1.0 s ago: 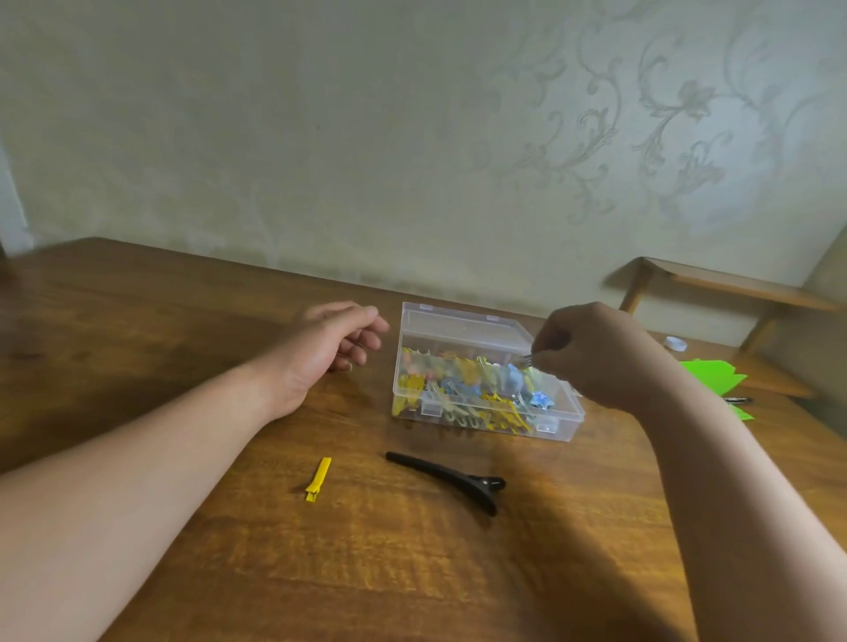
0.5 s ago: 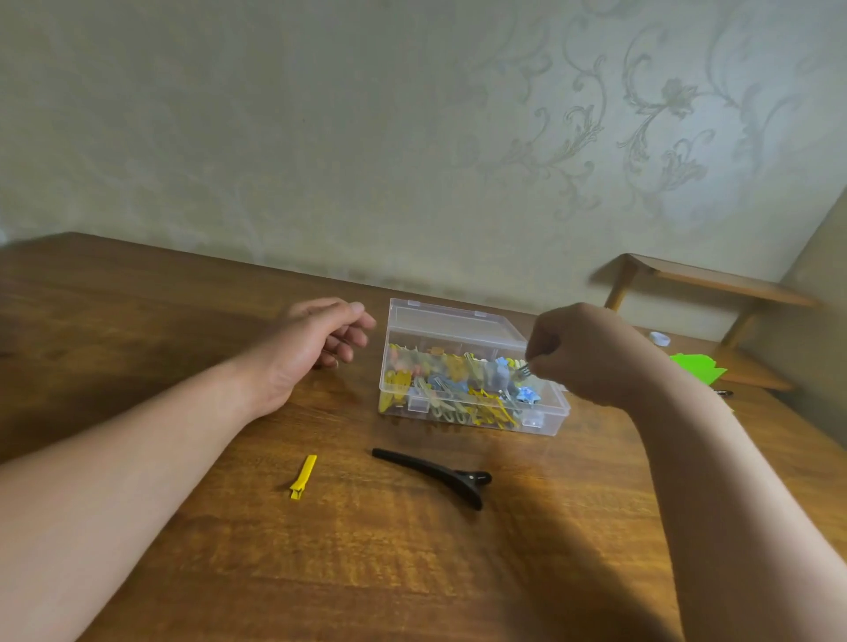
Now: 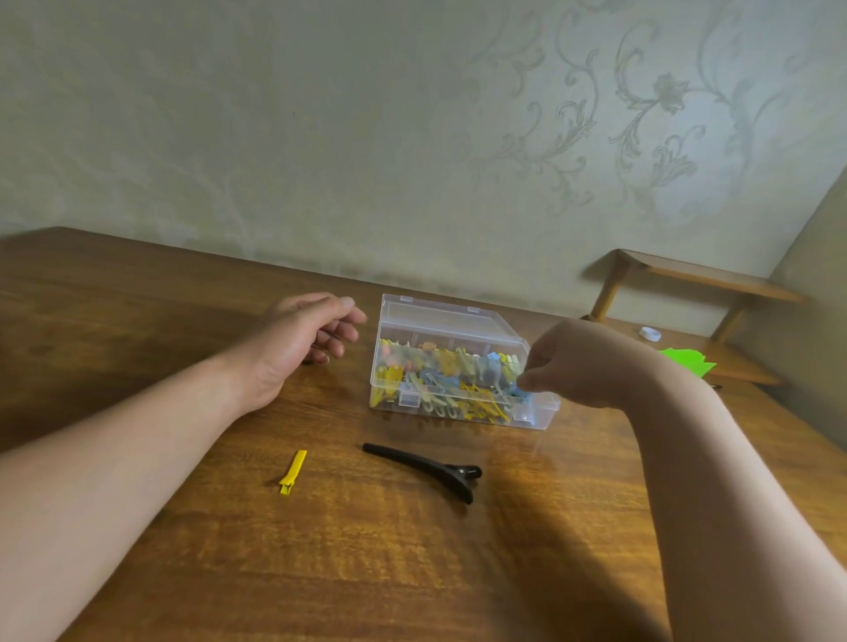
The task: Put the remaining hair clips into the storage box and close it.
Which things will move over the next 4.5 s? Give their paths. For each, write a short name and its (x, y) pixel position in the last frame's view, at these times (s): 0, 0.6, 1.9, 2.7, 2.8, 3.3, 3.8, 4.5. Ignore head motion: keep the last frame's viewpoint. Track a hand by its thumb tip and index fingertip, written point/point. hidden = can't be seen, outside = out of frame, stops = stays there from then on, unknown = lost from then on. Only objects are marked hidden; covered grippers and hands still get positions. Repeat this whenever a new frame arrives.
small yellow hair clip: (292, 473) (292, 473) (471, 378) hidden hidden hidden hidden hidden
long black hair clip: (429, 467) (429, 467) (429, 467) (403, 354) (440, 318) (434, 343) (449, 375) (452, 382)
right hand: (519, 378)/(528, 385) (347, 415)/(322, 412) (479, 358)/(478, 371) (425, 317)/(421, 309) (486, 298)/(489, 294) (478, 333)/(483, 332) (490, 376)/(493, 372) (496, 345)/(497, 351)

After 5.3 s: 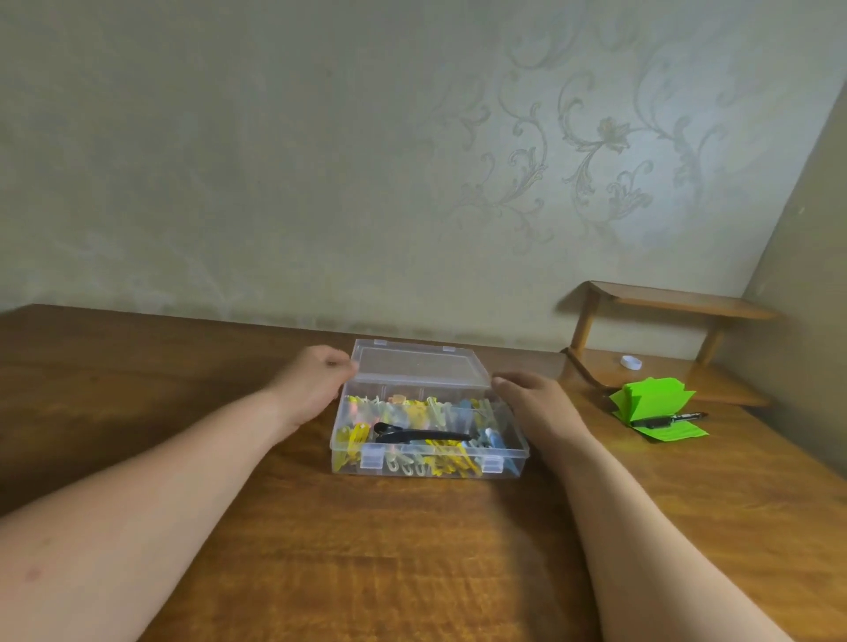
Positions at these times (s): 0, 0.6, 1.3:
left hand: (354, 364)/(352, 362) (337, 369)/(363, 356) (362, 413)/(370, 397)
right hand: (499, 380)/(489, 378) (508, 384)/(490, 369) (515, 446)/(504, 430)

